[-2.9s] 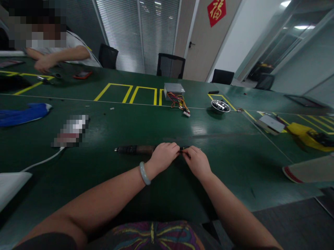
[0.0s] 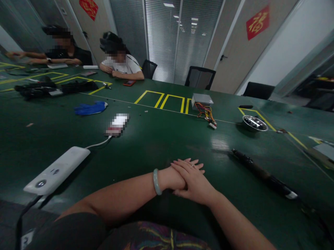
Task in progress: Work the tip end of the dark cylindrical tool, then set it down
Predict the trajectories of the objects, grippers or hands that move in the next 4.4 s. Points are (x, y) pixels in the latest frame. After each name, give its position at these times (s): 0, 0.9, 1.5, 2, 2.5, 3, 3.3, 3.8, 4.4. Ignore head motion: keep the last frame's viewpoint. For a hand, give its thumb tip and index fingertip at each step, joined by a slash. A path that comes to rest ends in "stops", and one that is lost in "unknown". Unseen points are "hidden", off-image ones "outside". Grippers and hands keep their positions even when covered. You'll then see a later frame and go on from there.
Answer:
dark cylindrical electric screwdriver with cord: (264, 175) (264, 175) (264, 175) (263, 174) (213, 155) (179, 152) (180, 152) (181, 153) (177, 153)
left hand: (202, 187)/(205, 167) (194, 193)/(205, 176) (198, 184)/(206, 169) (198, 185)/(206, 170) (198, 187)/(207, 177) (194, 192)/(205, 192) (200, 180)/(204, 180) (205, 163)/(206, 160) (202, 167)/(202, 164)
right hand: (177, 194)/(173, 165) (178, 194)/(174, 165) (209, 155)/(212, 142) (260, 179)/(268, 175) (213, 159)/(215, 152) (191, 159)/(194, 143) (217, 179)/(218, 178) (219, 168)/(216, 168) (213, 165)/(211, 163)

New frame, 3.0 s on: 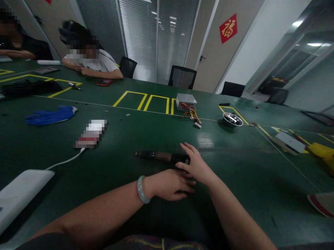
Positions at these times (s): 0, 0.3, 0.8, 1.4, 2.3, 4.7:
left hand: (186, 198)/(197, 195) (191, 184)/(195, 183) (194, 165)/(195, 161) (192, 169)/(192, 166) (192, 169)/(191, 166) (186, 189)/(189, 168)
right hand: (180, 163)/(182, 146) (206, 178)/(207, 177) (207, 167)/(204, 167) (202, 165)/(200, 163) (199, 168)/(198, 168) unknown

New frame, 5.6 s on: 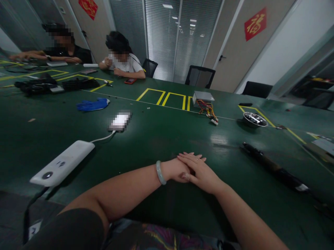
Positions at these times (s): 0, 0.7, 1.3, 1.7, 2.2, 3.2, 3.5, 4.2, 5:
dark cylindrical electric screwdriver with cord: (275, 168) (275, 168) (273, 166) (237, 156) (189, 148) (186, 147) (179, 146) stops
right hand: (183, 177)/(178, 157) (242, 147)/(249, 140) (284, 163)/(288, 173) (244, 151)/(244, 161) (201, 140)/(197, 141) (219, 156)/(216, 154) (210, 159)/(207, 159) (208, 160)/(205, 159) (208, 158)/(204, 154)

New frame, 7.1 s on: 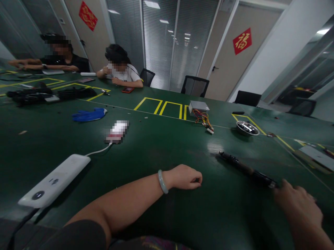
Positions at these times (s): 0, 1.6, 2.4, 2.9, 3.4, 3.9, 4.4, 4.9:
dark cylindrical electric screwdriver with cord: (248, 171) (248, 172) (203, 160) (176, 157) stops
left hand: (200, 187)/(200, 184) (200, 190)/(202, 185) (202, 193)/(203, 191) (203, 181)/(202, 180) (200, 167)/(202, 162) (198, 167)/(200, 166) stops
right hand: (273, 182)/(277, 179) (256, 178)/(270, 168) (209, 166)/(212, 160) (196, 163)/(196, 152) (212, 173)/(214, 174) (208, 164)/(206, 163) (205, 170)/(205, 169) (204, 168)/(203, 168)

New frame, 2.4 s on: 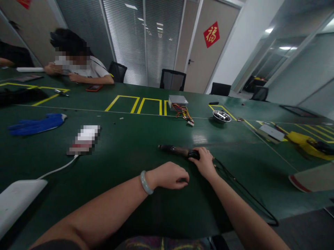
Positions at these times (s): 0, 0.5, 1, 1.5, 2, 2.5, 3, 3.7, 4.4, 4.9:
dark cylindrical electric screwdriver with cord: (185, 153) (158, 156) (156, 157) (156, 157) (155, 157) (156, 157) (155, 157) (166, 155) (236, 159) (237, 159)
left hand: (186, 186)/(187, 184) (185, 175)/(185, 174) (183, 161)/(185, 155) (181, 162)/(182, 160) (182, 161)/(181, 159) (181, 161)/(181, 161) (180, 162)/(181, 158) (184, 185)/(182, 182) (185, 186)/(182, 182) (188, 188)/(192, 174)
right hand: (191, 157)/(193, 151) (179, 158)/(178, 147) (195, 163)/(196, 165) (190, 156)/(188, 156) (188, 162)/(188, 162) (186, 161)/(186, 161) (186, 161)/(184, 159) (196, 153)/(194, 152) (264, 174)/(265, 178) (204, 166)/(200, 154)

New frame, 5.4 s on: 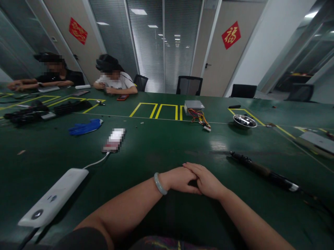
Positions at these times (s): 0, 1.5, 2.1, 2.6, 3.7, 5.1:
dark cylindrical electric screwdriver with cord: (264, 172) (264, 172) (264, 171) (263, 170) (184, 158) (169, 157)
left hand: (200, 195)/(200, 186) (201, 192)/(208, 180) stops
right hand: (200, 179)/(185, 166) (217, 160)/(213, 150) (275, 164)/(282, 170) (276, 162)/(274, 171) (190, 150)/(188, 156) (214, 169)/(215, 165)

